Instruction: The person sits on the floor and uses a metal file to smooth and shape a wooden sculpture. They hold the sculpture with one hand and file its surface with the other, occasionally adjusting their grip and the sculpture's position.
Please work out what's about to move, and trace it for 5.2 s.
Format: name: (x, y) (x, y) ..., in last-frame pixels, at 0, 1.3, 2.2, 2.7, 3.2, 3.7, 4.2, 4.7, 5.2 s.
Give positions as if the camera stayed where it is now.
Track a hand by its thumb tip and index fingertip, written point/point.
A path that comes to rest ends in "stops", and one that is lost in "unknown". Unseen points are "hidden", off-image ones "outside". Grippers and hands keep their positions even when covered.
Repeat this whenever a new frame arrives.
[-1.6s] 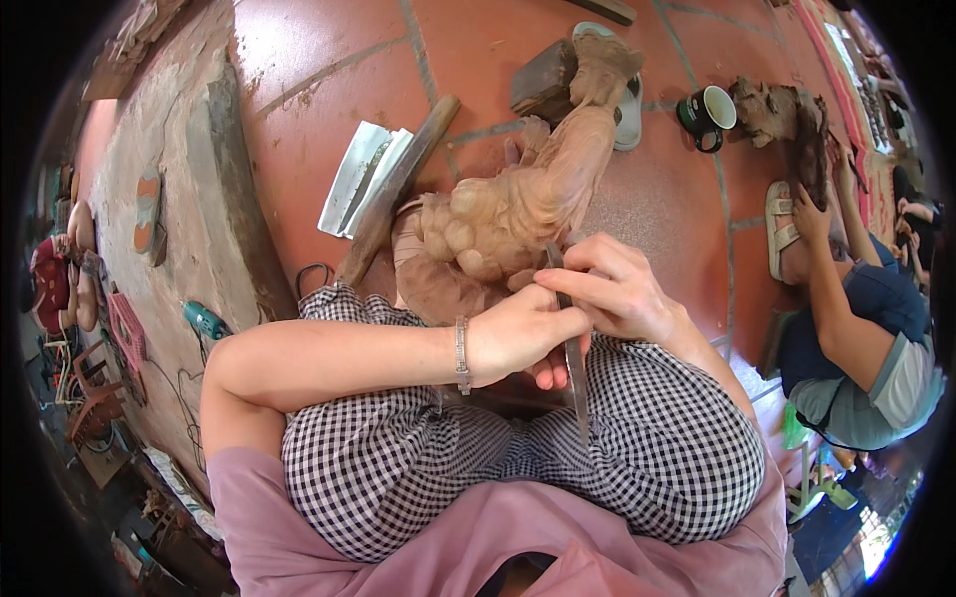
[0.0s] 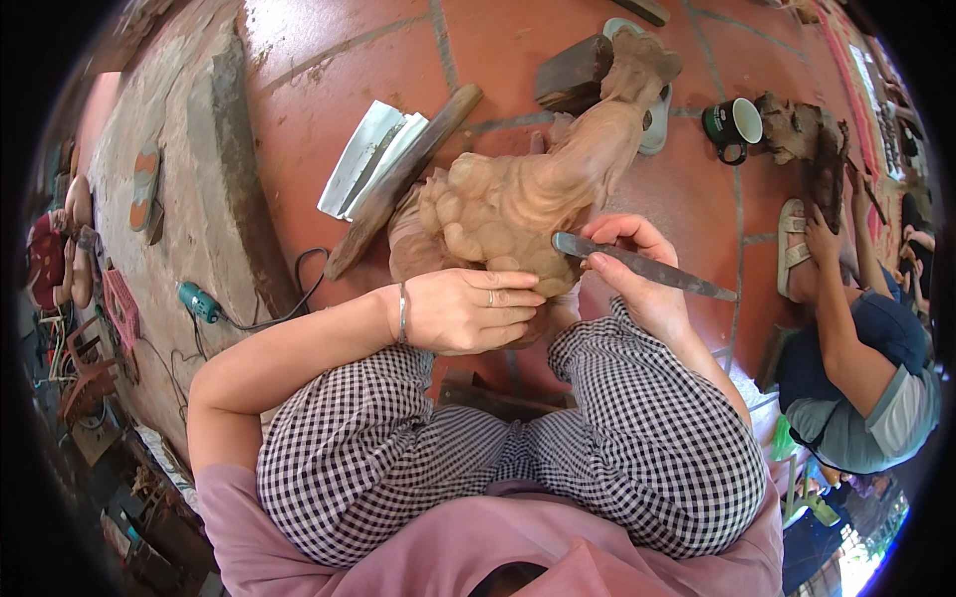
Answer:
flat metal file: (642, 266) (558, 104) (565, 142) (563, 105) (533, 85) (540, 95) (543, 100) (554, 103) (568, 110)
left hand: (492, 334)/(516, 325) (505, 346)/(519, 332) (510, 349)/(522, 332) stops
right hand: (594, 259)/(596, 238) (529, 178)/(519, 165) (542, 188)/(519, 184) (526, 186)/(517, 175) (506, 176)/(510, 155) (500, 182)/(506, 160) (503, 184)/(504, 164) (507, 177)/(514, 157) (509, 182)/(509, 167)

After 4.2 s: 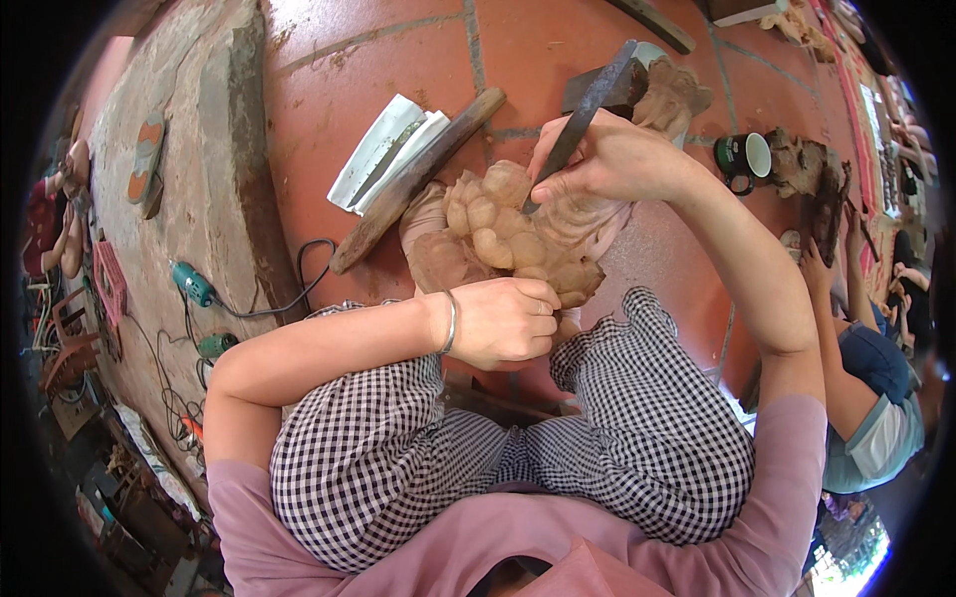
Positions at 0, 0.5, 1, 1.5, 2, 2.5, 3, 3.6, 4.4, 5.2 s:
flat metal file: (583, 119) (593, 124) (605, 132) (617, 118) (610, 148) (620, 123) (603, 108) (594, 153) (599, 125) (609, 134)
right hand: (536, 197)/(536, 176) (540, 190)/(547, 171) (543, 195)/(541, 180) (556, 167)/(558, 162) (564, 204)/(554, 189) (562, 181)/(550, 167) (559, 166)/(565, 153) (557, 214)/(560, 203) (565, 188)/(559, 178) (572, 199)/(571, 188)

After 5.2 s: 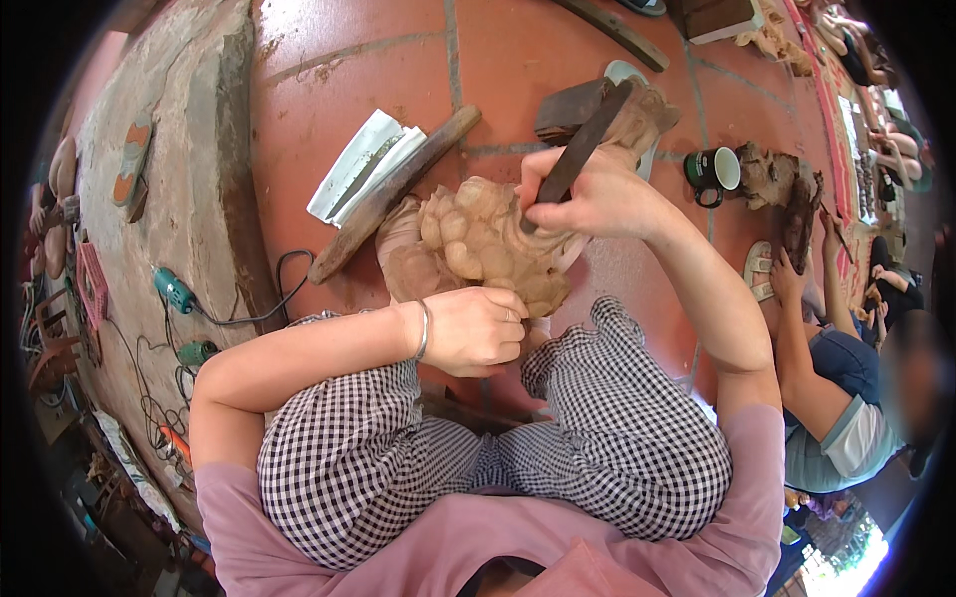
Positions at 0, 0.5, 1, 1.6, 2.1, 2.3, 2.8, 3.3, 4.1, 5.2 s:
flat metal file: (577, 152) (620, 215) (597, 273) (601, 261) (616, 292) (606, 284) (627, 298) (662, 291) (634, 273) (638, 262)
left hand: (492, 371)/(500, 351) (489, 372)/(497, 353) (490, 368)/(497, 351) (494, 369)/(499, 352) (497, 366)/(500, 350) (496, 368)/(500, 351) (496, 370)/(501, 352) (503, 366)/(519, 343) (516, 298)/(530, 241) (507, 283)/(520, 257)
right hand: (539, 214)/(539, 204) (539, 233)/(551, 213) (537, 239)/(549, 234) (538, 230)/(549, 223) (557, 255)/(566, 251) (551, 246)/(561, 243) (567, 261)/(585, 259) (590, 265)/(602, 260) (589, 248)/(590, 233) (572, 252)/(580, 247)

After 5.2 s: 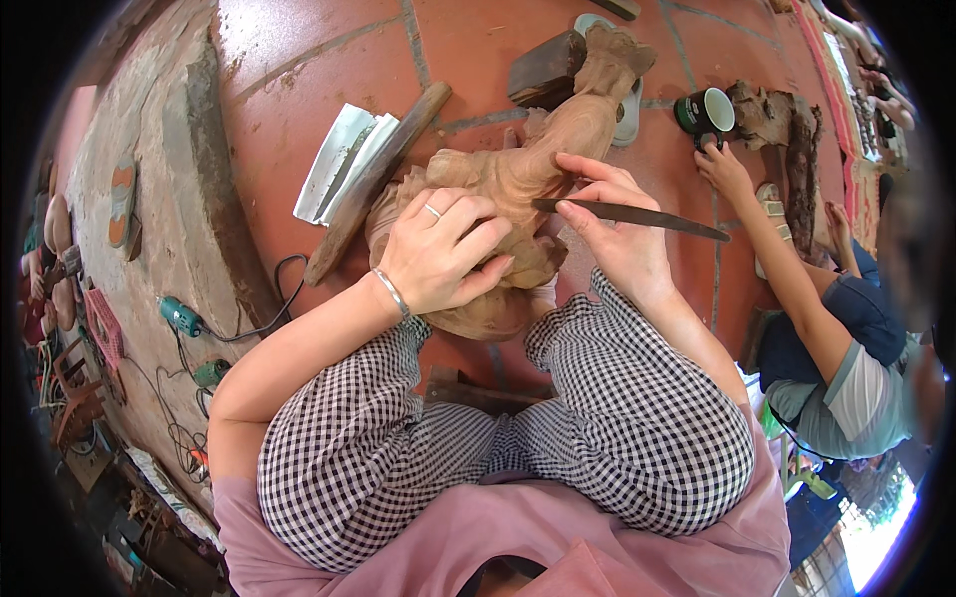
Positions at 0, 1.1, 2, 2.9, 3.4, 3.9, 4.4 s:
carved wooden sculpture: (515, 191) (556, 181) (490, 177) (532, 197) (558, 205) (561, 191) (560, 194)
flat metal file: (632, 215) (653, 242) (564, 230) (609, 240) (669, 235) (680, 230) (698, 46)
left hand: (494, 256)/(502, 226) (479, 247)/(493, 219) (364, 186)/(396, 195) (418, 216)/(449, 238) (417, 221)/(412, 200) (519, 333)/(570, 326) (513, 348)/(567, 330)
right hand: (558, 213)/(566, 206) (611, 212)/(600, 208) (531, 229)/(522, 246) (583, 237)/(577, 255) (645, 222)/(629, 234) (628, 216)/(634, 220) (663, 20)/(646, 25)

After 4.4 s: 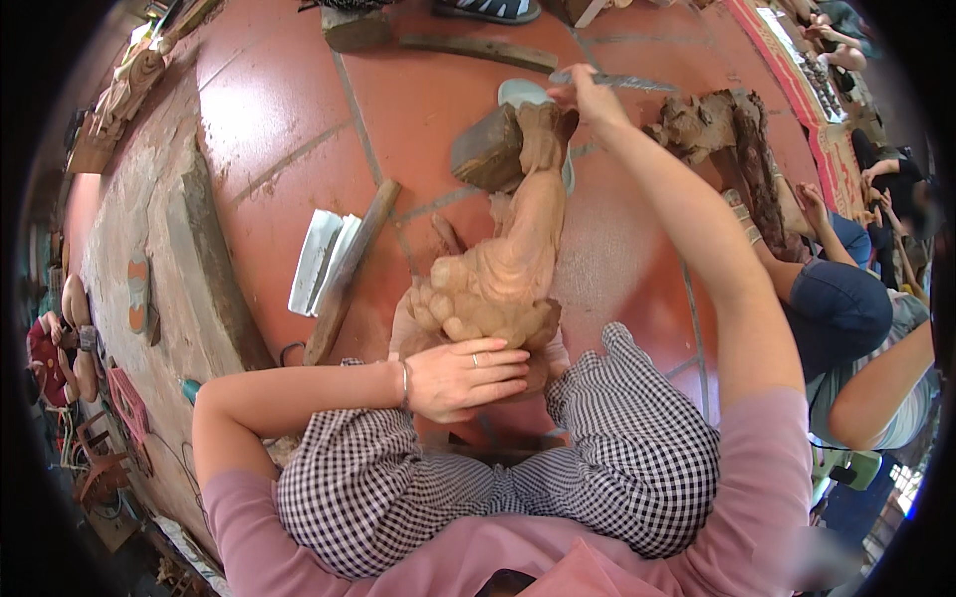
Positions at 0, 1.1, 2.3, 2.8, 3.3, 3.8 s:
carved wooden sculpture: (508, 261) (505, 281) (490, 295) (486, 294) stops
flat metal file: (612, 81) (598, 106) (539, 90) (559, 86) (600, 255) (590, 283)
dark wooden block: (487, 149) (483, 165) (475, 176) stops
left hand: (479, 406)/(523, 383) (491, 170)/(484, 110) (445, 288)/(460, 310) (431, 297)/(430, 301) (482, 435)/(503, 420) (478, 419)/(503, 407)
right hand: (571, 68)/(561, 77) (558, 90)/(545, 99) (493, 85)/(489, 97) (519, 81)/(515, 92) (539, 284)/(542, 280) (520, 303)/(531, 295)

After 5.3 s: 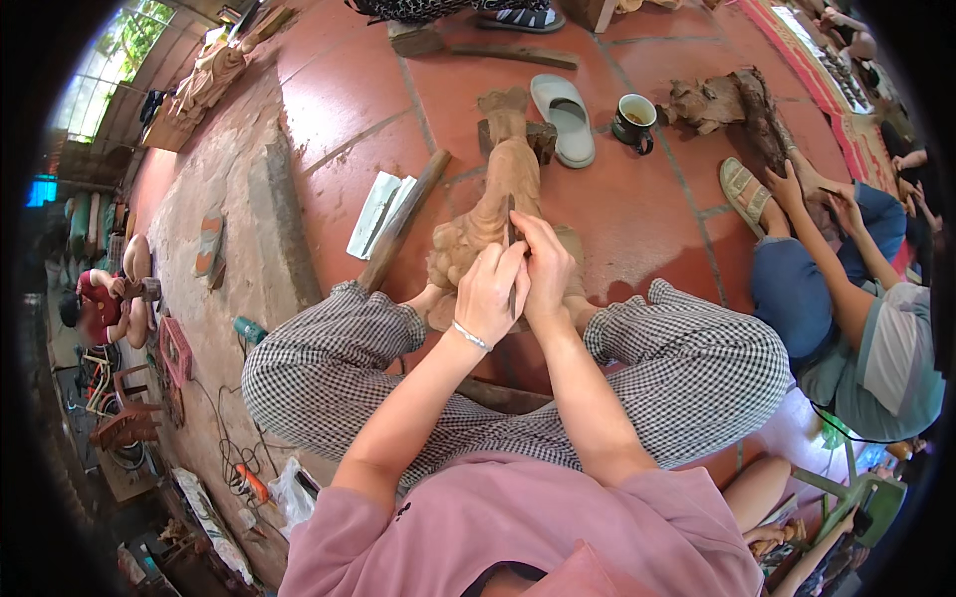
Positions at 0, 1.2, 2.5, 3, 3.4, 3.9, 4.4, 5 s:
flat metal file: (509, 254) (501, 264) (511, 258) (503, 277) (519, 275) (476, 267) (457, 252) (458, 233)
left hand: (522, 265)/(521, 251) (512, 260)/(515, 257) (524, 255)/(521, 253) (525, 278)/(519, 270) (534, 285)/(528, 278) (483, 255)/(480, 269) (461, 239)/(460, 261) (467, 221)/(460, 248)
right hand: (518, 242)/(518, 217) (506, 249)/(509, 224) (515, 247)/(512, 221) (506, 254)/(504, 233) (520, 258)/(516, 234) (483, 256)/(492, 234) (471, 261)/(480, 232) (468, 263)/(483, 227)

